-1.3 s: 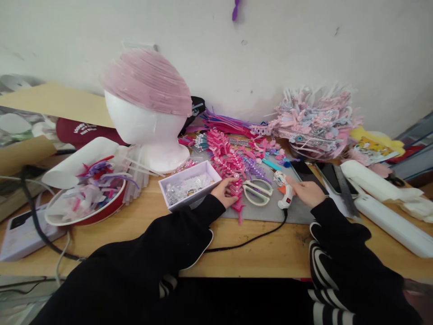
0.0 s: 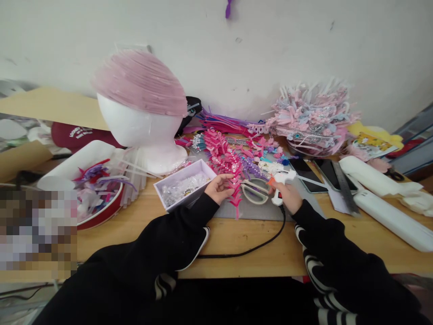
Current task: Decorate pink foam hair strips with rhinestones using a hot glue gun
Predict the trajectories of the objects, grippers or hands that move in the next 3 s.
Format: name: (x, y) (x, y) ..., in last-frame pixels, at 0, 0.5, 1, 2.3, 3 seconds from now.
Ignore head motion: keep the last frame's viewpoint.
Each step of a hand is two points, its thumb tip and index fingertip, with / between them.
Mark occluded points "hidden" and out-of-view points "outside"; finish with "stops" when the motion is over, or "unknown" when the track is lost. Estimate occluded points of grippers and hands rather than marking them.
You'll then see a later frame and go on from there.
pink foam hair strip: (235, 190) (233, 189) (231, 183) (219, 172) (219, 174)
left hand: (237, 191)/(232, 178) (235, 191)/(229, 180) (230, 186)/(222, 171) (217, 170)/(211, 158) (219, 172)/(215, 159)
right hand: (271, 182)/(270, 194) (260, 189)/(267, 189) (251, 191)/(261, 197) (260, 188)/(242, 206) (264, 188)/(247, 206)

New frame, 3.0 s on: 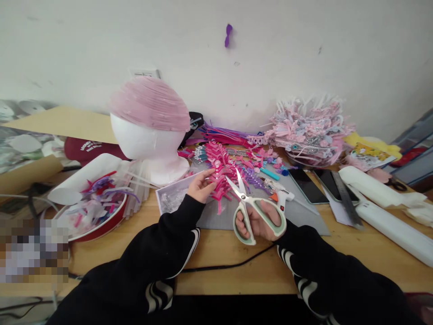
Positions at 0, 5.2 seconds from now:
pink foam hair strip: (219, 185) (211, 172)
left hand: (219, 183)/(215, 171) (217, 182)/(203, 161)

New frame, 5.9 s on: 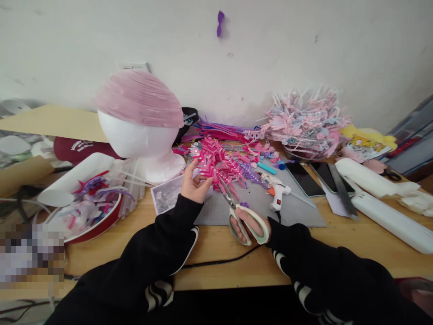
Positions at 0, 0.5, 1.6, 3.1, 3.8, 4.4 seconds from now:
pink foam hair strip: (208, 169) (207, 168) (223, 183) (224, 185) (227, 188) (227, 187)
scissors with white and green handles: (236, 209) (236, 210) (248, 192) (249, 196) (246, 205) (246, 205)
left hand: (213, 179)/(198, 159) (211, 178)/(195, 158) (226, 192)/(215, 171) (224, 193)/(217, 173) (229, 196)/(223, 180) (229, 197)/(222, 177)
right hand: (235, 205)/(234, 226) (233, 205)/(237, 226) (255, 183)/(235, 194) (249, 185)/(233, 201) (274, 181)/(284, 200) (273, 187)/(272, 193)

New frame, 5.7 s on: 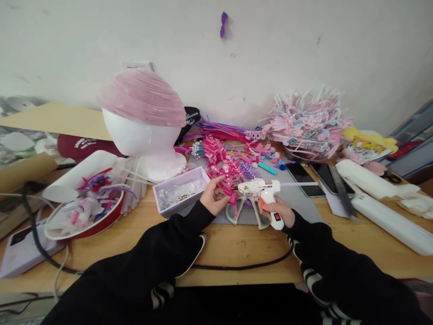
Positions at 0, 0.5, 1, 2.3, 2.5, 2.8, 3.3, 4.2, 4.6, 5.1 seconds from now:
white hot glue gun: (264, 192) (283, 180) (282, 187) stops
left hand: (231, 197)/(224, 177) (231, 196)/(223, 177) (231, 196)/(223, 177) (232, 198)/(224, 178) (232, 198)/(224, 178) (233, 198)/(224, 178) (236, 203)/(228, 180) stops
right hand: (262, 206)/(261, 213) (274, 185)/(276, 198) (269, 182)/(270, 178) (242, 185)/(241, 183) (241, 187)/(240, 182) (239, 187)/(238, 185) (236, 193)/(230, 191) (238, 194)/(237, 193) (237, 195)/(234, 194) (237, 196)/(233, 194)

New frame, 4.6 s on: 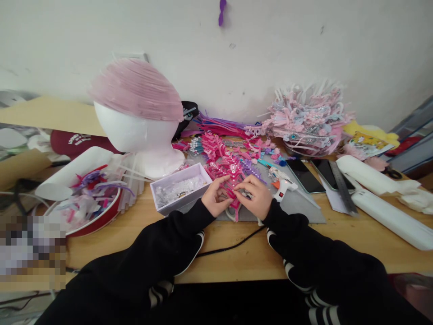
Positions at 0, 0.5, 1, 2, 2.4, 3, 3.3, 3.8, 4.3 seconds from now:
pink foam hair strip: (233, 189) (234, 190) (234, 190) (232, 188) (229, 183) (225, 184) stops
left hand: (235, 201)/(229, 177) (235, 201)/(230, 177) (235, 202)/(231, 177) (235, 200)/(227, 176) (232, 195)/(224, 174) (223, 184)/(217, 172) (222, 183)/(218, 173) (222, 183)/(218, 172) (222, 182)/(221, 171)
right hand: (237, 192)/(234, 191) (236, 193)/(232, 191) (236, 194)/(231, 192) (243, 185)/(237, 183) (231, 195)/(237, 201) (233, 202)/(235, 204) stops

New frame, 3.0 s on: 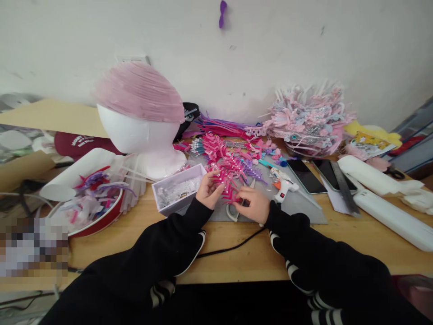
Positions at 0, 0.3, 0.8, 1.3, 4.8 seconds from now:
right hand: (234, 203)/(236, 205) (233, 204)/(236, 206) (233, 205)/(236, 207) (234, 205)/(237, 207) (194, 200)/(189, 208)

